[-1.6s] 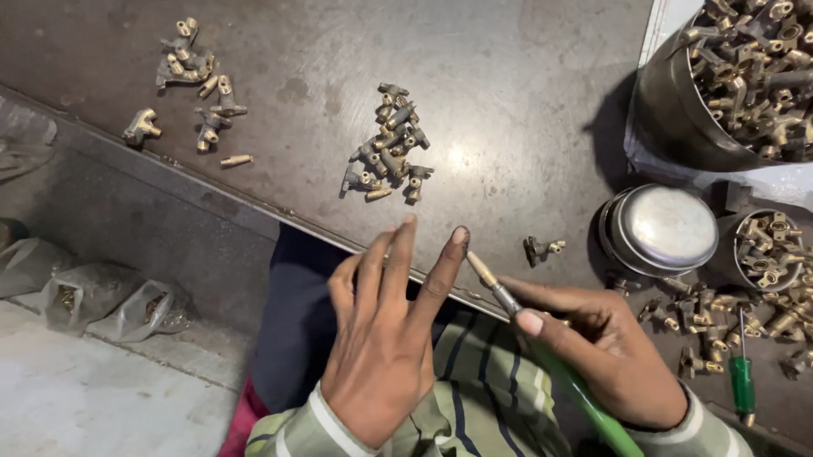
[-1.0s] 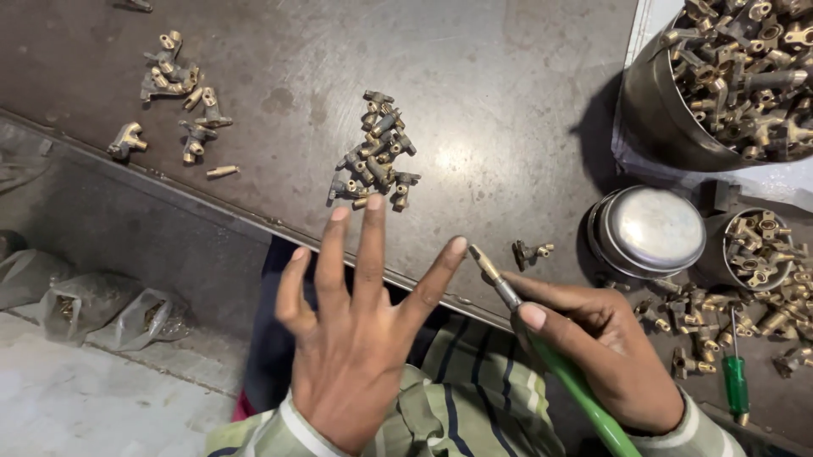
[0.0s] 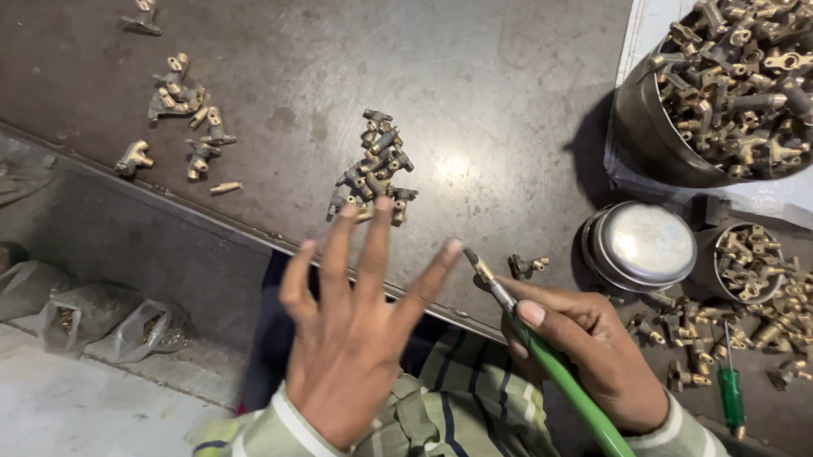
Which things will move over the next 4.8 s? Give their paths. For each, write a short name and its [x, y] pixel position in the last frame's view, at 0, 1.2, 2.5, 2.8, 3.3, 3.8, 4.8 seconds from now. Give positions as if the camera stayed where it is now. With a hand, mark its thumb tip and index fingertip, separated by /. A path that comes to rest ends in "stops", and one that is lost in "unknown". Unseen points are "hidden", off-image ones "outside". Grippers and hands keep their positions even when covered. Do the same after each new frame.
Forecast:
green-handled tool: [556, 371] [435, 306] [441, 316] [444, 311] [439, 302] [451, 326] [424, 296]
brass valve body: hidden [529, 253] [517, 252] [516, 253] [522, 257] [535, 272] [676, 178]
left hand: [362, 305]/[455, 247] [422, 331]/[431, 326] [422, 333]/[409, 292] [430, 330]/[419, 286] [415, 328]/[406, 302] [424, 337]/[415, 286] [413, 308]/[389, 254]
right hand: [531, 308]/[485, 283] [549, 237]/[522, 225] [539, 253]/[521, 235] [539, 251]/[523, 237] [573, 227]/[518, 223] [565, 275]/[543, 251] [717, 180]/[701, 177]

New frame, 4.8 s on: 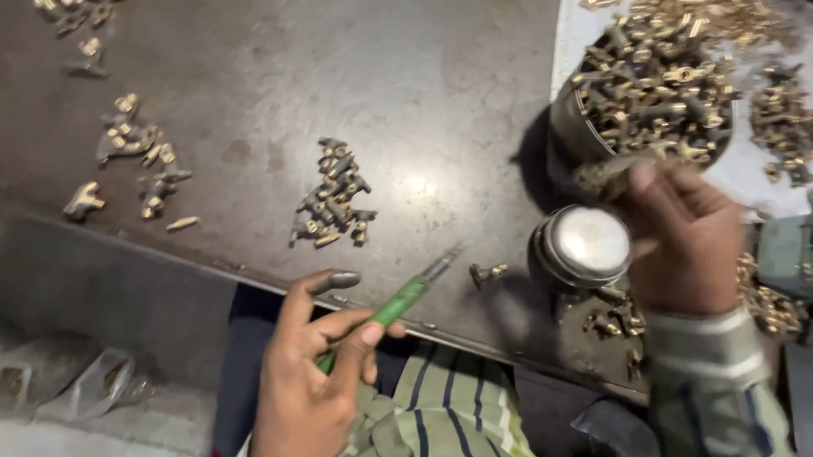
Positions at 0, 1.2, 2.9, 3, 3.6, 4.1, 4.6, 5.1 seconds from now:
green-handled tool: [391, 308] [351, 253] [351, 253] [351, 253] [351, 253] [351, 251] [338, 302] [323, 318]
small steel bowl of dark paste: [588, 245] [593, 233] [561, 263] [567, 265] [588, 243] [599, 242] stops
brass valve body: [362, 225] [362, 225] [362, 225] [362, 225] [362, 225] [362, 225] [362, 225] [437, 237]
left hand: [375, 322]/[349, 272] [344, 322]/[370, 239] unknown
right hand: [640, 175]/[628, 174] [571, 258]/[602, 195] [651, 255]/[600, 207] [654, 246]/[599, 209] [560, 244]/[592, 205] [506, 233]/[511, 217] [394, 231]/[405, 203] [444, 248]/[436, 215]

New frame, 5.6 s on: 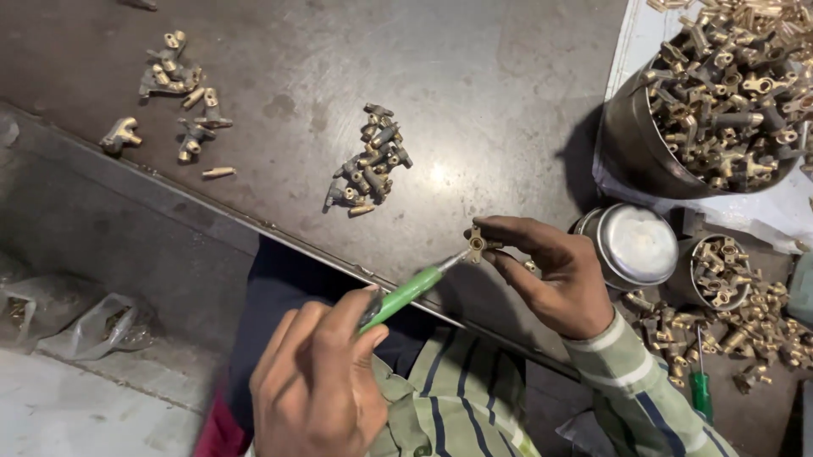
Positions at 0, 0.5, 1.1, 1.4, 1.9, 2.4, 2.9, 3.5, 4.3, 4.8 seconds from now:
green-handled tool: [399, 297] [406, 303] [335, 342] [391, 352] [476, 337] [549, 388] [552, 391] [545, 389] [427, 300] [412, 306]
brass valve body: [478, 245] [473, 265] [386, 290] [481, 259] [511, 296] [548, 342] [549, 344] [534, 296] [518, 249] [493, 268]
left hand: [374, 321]/[361, 279] [386, 345]/[391, 296] [336, 348]/[310, 317] [378, 344]/[376, 298] [403, 338]/[403, 274] [430, 363]/[432, 290] [432, 350]/[445, 286] [425, 350]/[452, 288] [419, 308]/[403, 273] [395, 316]/[380, 273]
right hand: [497, 260]/[483, 222] [486, 276]/[459, 250] [447, 265]/[437, 238] [491, 240]/[471, 224] [491, 302]/[477, 286] [505, 348]/[482, 303] [498, 353]/[477, 301] [499, 341]/[471, 304] [550, 231]/[523, 218] [518, 265]/[502, 241]

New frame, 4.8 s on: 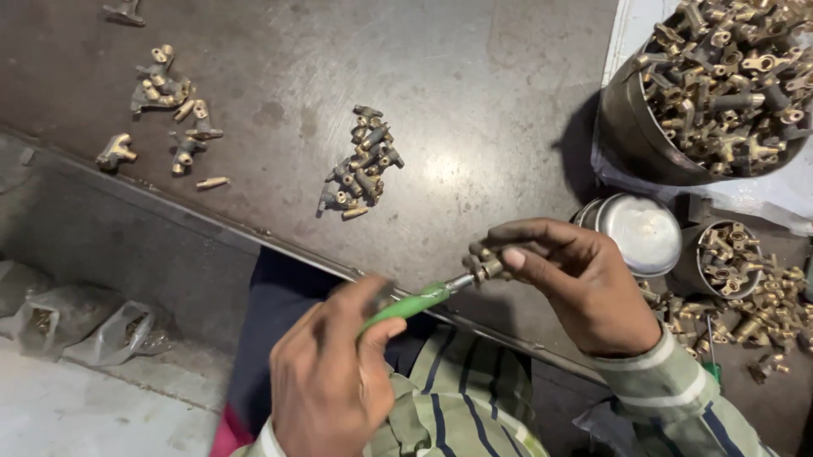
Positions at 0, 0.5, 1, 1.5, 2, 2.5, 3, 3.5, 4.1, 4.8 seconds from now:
green-handled tool: [404, 308] [402, 313] [404, 313] [438, 322] [430, 322] [423, 302] [419, 308] [400, 312] [399, 298] [316, 305]
brass valve body: [489, 265] [486, 259] [493, 256] [502, 254] [517, 271] [501, 257] [503, 256] [479, 278] hidden hidden
left hand: [389, 319]/[370, 276] [388, 314]/[371, 269] [388, 325]/[370, 279] [423, 328]/[417, 280] [428, 326]/[402, 270] [431, 302]/[412, 257] [429, 314]/[402, 257] [406, 314]/[380, 269] [396, 308]/[363, 253] [312, 321]/[273, 267]
right hand: [515, 261]/[498, 237] [514, 252]/[492, 242] [507, 262]/[492, 246] [521, 256]/[506, 241] [544, 267]/[508, 253] [519, 255]/[508, 236] [527, 260]/[512, 236] [504, 275]/[495, 263] outside [372, 174]/[391, 155]

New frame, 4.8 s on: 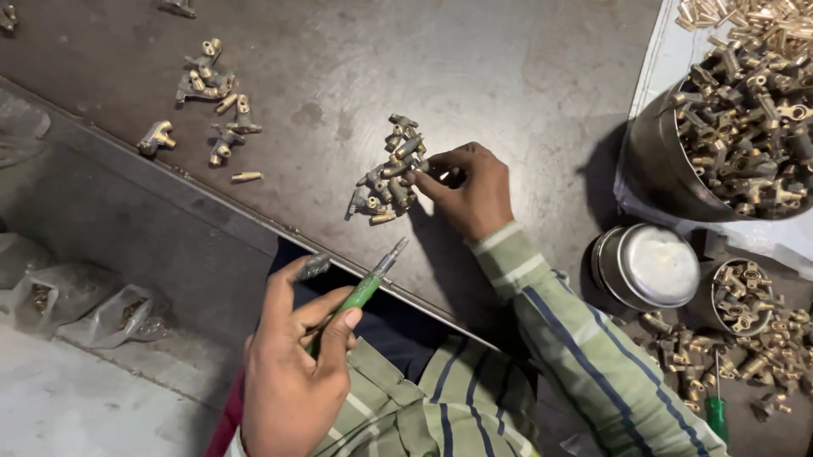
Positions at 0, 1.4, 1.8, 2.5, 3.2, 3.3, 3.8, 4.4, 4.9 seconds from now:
green-handled tool: [357, 298] [375, 332] [435, 336] [583, 402] [585, 403] [586, 402] [516, 329] [460, 305] [432, 311]
brass valve body: [423, 169] [431, 295] [544, 295] hidden hidden hidden hidden [551, 264] [523, 273]
left hand: [352, 313]/[319, 256] [383, 333]/[362, 293] [432, 329]/[412, 271] [465, 362]/[470, 291] [477, 359]/[505, 294] [479, 361]/[499, 295] [491, 356]/[451, 274] [430, 321]/[440, 291] [410, 319]/[402, 274]
right hand: [416, 178]/[435, 163] [487, 271]/[479, 252] [539, 277]/[519, 259] [544, 342]/[521, 308] [549, 340]/[516, 314] [551, 338]/[516, 314] [520, 278]/[498, 269] [571, 246]/[544, 233] [544, 273]/[527, 252]

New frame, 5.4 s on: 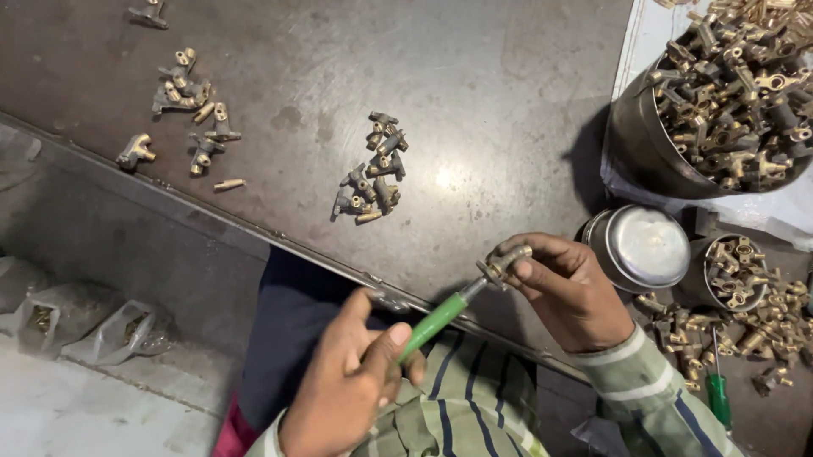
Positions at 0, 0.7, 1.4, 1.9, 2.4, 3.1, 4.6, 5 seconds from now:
green-handled tool: [432, 324] [433, 313] [433, 322] [428, 308] [409, 312] [410, 300] [405, 310] [331, 344]
brass valve body: [503, 265] [520, 247] [511, 270] [512, 262] [498, 273] hidden hidden hidden
brass valve body: [386, 196] [386, 196] [386, 196] [386, 196] [386, 196] hidden [462, 283] [378, 296]
left hand: [404, 332]/[393, 293] [416, 330]/[401, 284] [408, 330]/[393, 276] [413, 324]/[399, 279] [384, 334]/[374, 283] [397, 309]/[366, 266] [391, 347]/[401, 299] [332, 356]/[304, 331]
right hand: [522, 263]/[506, 247] [545, 237]/[528, 231] [542, 257]/[525, 241] [541, 267]/[525, 238] [518, 272]/[504, 256] outside [455, 261]/[450, 265] [494, 230]/[462, 230]

